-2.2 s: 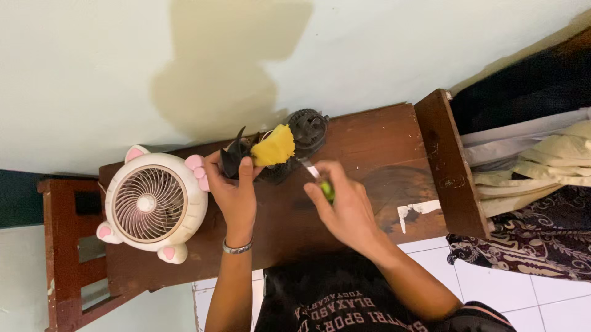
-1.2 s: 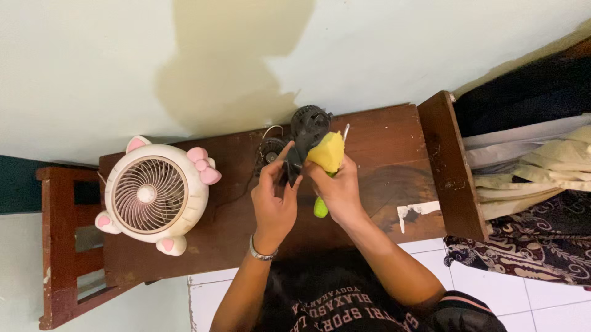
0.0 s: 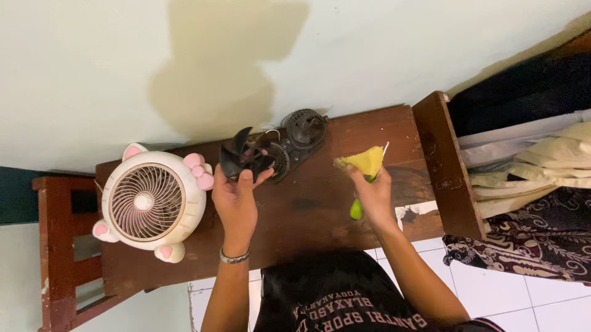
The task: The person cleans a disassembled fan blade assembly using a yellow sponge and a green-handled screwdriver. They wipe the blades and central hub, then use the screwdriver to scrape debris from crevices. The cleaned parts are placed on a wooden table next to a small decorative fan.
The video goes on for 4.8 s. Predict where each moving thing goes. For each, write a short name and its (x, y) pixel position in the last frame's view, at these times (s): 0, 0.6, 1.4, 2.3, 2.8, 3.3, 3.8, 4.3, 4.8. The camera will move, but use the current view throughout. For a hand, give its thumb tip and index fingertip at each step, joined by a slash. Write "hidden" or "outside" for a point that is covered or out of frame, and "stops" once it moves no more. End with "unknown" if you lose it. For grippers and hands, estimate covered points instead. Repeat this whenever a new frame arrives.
black fan blade: (245, 156) (273, 161) (296, 163) (268, 161) (279, 164) (287, 161) (295, 158) (296, 158) (289, 162)
yellow sponge: (363, 161) (367, 164) (348, 163) (313, 161) (321, 161) (326, 159) (326, 162) (324, 161) (315, 162)
green-handled screwdriver: (368, 185) (371, 188) (344, 194) (330, 191) (322, 189) (325, 187) (320, 186) (315, 184) (308, 185)
left hand: (248, 168)/(243, 153) (275, 175)/(264, 152) (298, 169)/(292, 149) (283, 162)/(260, 146) (294, 166)/(272, 152) (293, 170)/(276, 146) (298, 170)/(286, 150) (297, 171)/(288, 154) (291, 172)/(278, 156)
right hand: (350, 167)/(352, 166) (355, 171)/(361, 157) (339, 171)/(338, 152) (355, 195)/(349, 175) (316, 193)/(323, 184) (319, 189)/(324, 182) (316, 187)/(317, 184) (307, 182)/(309, 180) (302, 185)/(307, 181)

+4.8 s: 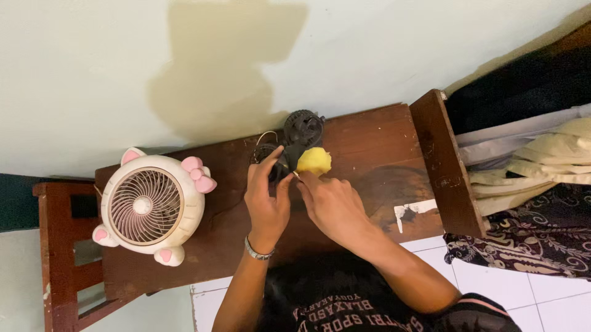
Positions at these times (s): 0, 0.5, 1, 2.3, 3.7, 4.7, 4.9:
black fan blade: (287, 161) (266, 159) (272, 165) (231, 156) (291, 161) (274, 163) (285, 167)
yellow sponge: (314, 161) (297, 162) (307, 177) (338, 173) (341, 174) (310, 166) (318, 173)
green-handled screwdriver: (307, 184) (303, 187) (324, 194) (351, 192) (353, 193) (358, 191) (337, 189)
left hand: (290, 171)/(276, 155) (269, 169)/(255, 153) (278, 173)/(264, 161) (243, 165)/(228, 147) (298, 173)/(279, 144) (288, 167)/(269, 162) (299, 171)/(282, 162)
right hand: (301, 184)/(306, 180) (303, 194)/(304, 189) (293, 192)/(304, 159) (331, 178)/(337, 165) (332, 183)/(338, 167) (332, 187)/(343, 151) (313, 184)/(322, 153)

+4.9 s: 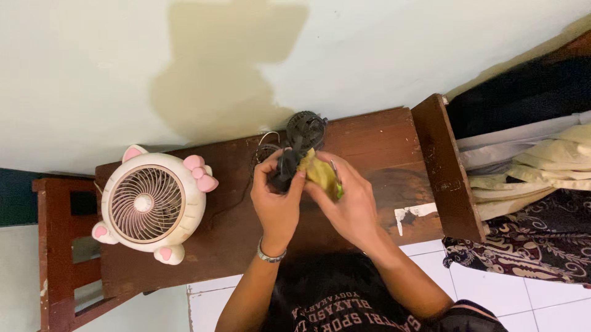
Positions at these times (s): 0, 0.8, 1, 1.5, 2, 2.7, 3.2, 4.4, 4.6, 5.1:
black fan blade: (287, 166) (298, 163) (297, 160) (275, 156) (279, 158) (282, 159) (300, 162) (256, 159) (265, 159) (279, 163)
yellow sponge: (319, 172) (322, 175) (322, 173) (309, 168) (311, 165) (313, 165) (313, 166) (296, 165) (308, 155) (314, 164)
green-handled screwdriver: (339, 188) (345, 178) (346, 176) (336, 179) (326, 185) (326, 187) (319, 182) (325, 189) (339, 185) (326, 185)
left hand: (301, 170)/(284, 161) (311, 172)/(296, 150) (313, 174)/(299, 149) (291, 159)/(277, 148) (294, 162)/(277, 148) (294, 164)/(282, 149) (293, 172)/(289, 154) (265, 164)/(257, 153) (275, 165)/(267, 154) (287, 172)/(280, 166)
right hand: (314, 184)/(324, 152) (322, 173)/(324, 162) (320, 171)/(328, 161) (331, 180)/(334, 171) (317, 181)/(323, 176) (316, 182)/(323, 178) (312, 179)/(314, 171) (313, 188)/(315, 179) (305, 182)/(331, 151) (305, 176)/(310, 158)

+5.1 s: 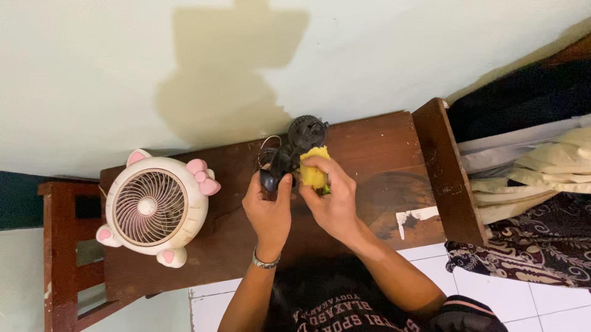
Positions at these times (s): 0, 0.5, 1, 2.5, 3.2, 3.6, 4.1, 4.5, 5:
black fan blade: (279, 167) (233, 163) (265, 170) (303, 170) (302, 177) (296, 176) (299, 176) (302, 173) (309, 160)
yellow sponge: (314, 167) (330, 168) (338, 168) (338, 164) (380, 162) (374, 164) (349, 165) (344, 172) (331, 157)
green-handled screwdriver: (326, 188) (351, 190) (357, 193) (345, 201) (378, 200) (386, 201) (361, 190) stops
left hand: (288, 175)/(280, 170) (245, 169)/(232, 159) (284, 177)/(256, 154) (319, 197)/(293, 148) (309, 209)/(294, 151) (290, 208)/(295, 150) (300, 206)/(295, 151) (302, 202)/(296, 150) (323, 187)/(310, 153)
right hand: (305, 179)/(310, 161) (330, 172)/(346, 146) (350, 166)/(355, 146) (356, 166)/(338, 167) (401, 162)/(378, 163) (383, 174)/(397, 146) (351, 166)/(363, 156) (344, 176)/(361, 160) (353, 189)/(363, 172)

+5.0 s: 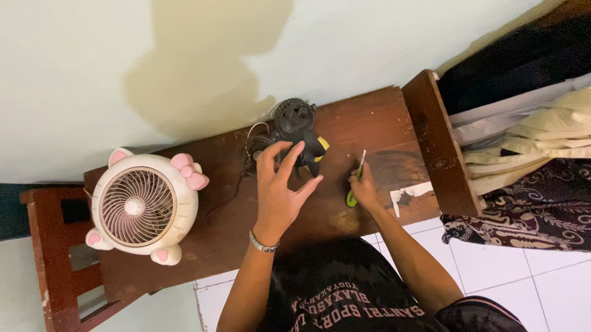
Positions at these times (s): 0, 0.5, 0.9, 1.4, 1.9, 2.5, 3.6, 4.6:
black fan blade: (301, 151) (310, 153) (332, 151) (358, 150) (355, 147) (342, 145) (296, 134) (304, 140)
yellow sponge: (320, 148) (320, 148) (320, 148) (320, 148) (320, 148) (320, 148) (324, 146) (333, 147)
green-handled screwdriver: (356, 180) (349, 171) (359, 174) stops
left hand: (318, 178)/(302, 144) (321, 174)/(311, 140) (336, 175)/(330, 140) (359, 175)/(355, 148) (350, 166)/(331, 127) (330, 153)/(323, 127) (295, 148)/(285, 124) (307, 152)/(295, 136)
right hand: (350, 175)/(359, 157) (345, 172)/(352, 159) (362, 166)/(356, 159) (367, 176)/(371, 169) (371, 170)/(378, 162) (364, 163)/(370, 155) (325, 149)/(335, 142) (326, 149)/(322, 140)

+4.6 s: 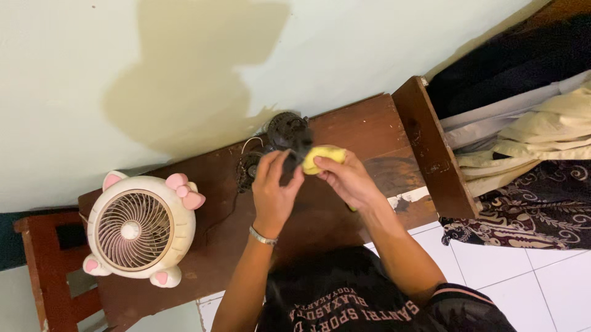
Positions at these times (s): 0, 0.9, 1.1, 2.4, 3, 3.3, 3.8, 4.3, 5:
black fan blade: (294, 155) (279, 159) (279, 152) (281, 155) (285, 153) (291, 155) (297, 163) (300, 159) (305, 160)
yellow sponge: (323, 159) (296, 161) (307, 145) (300, 162) (332, 143) (328, 131) (304, 159) (327, 131) (346, 148)
left hand: (297, 167)/(284, 151) (284, 165)/(273, 158) (283, 162)/(275, 158) (283, 163)/(272, 160) (286, 171)/(283, 169) (293, 175)/(291, 173) (297, 180)/(296, 176) stops
right hand: (316, 162)/(312, 153) (300, 170)/(294, 158) (314, 159)/(309, 139) (305, 176)/(300, 153) (334, 146)/(329, 133) (329, 148)/(322, 124) (319, 159)/(305, 143) (336, 147)/(326, 125) (347, 151)/(347, 151)

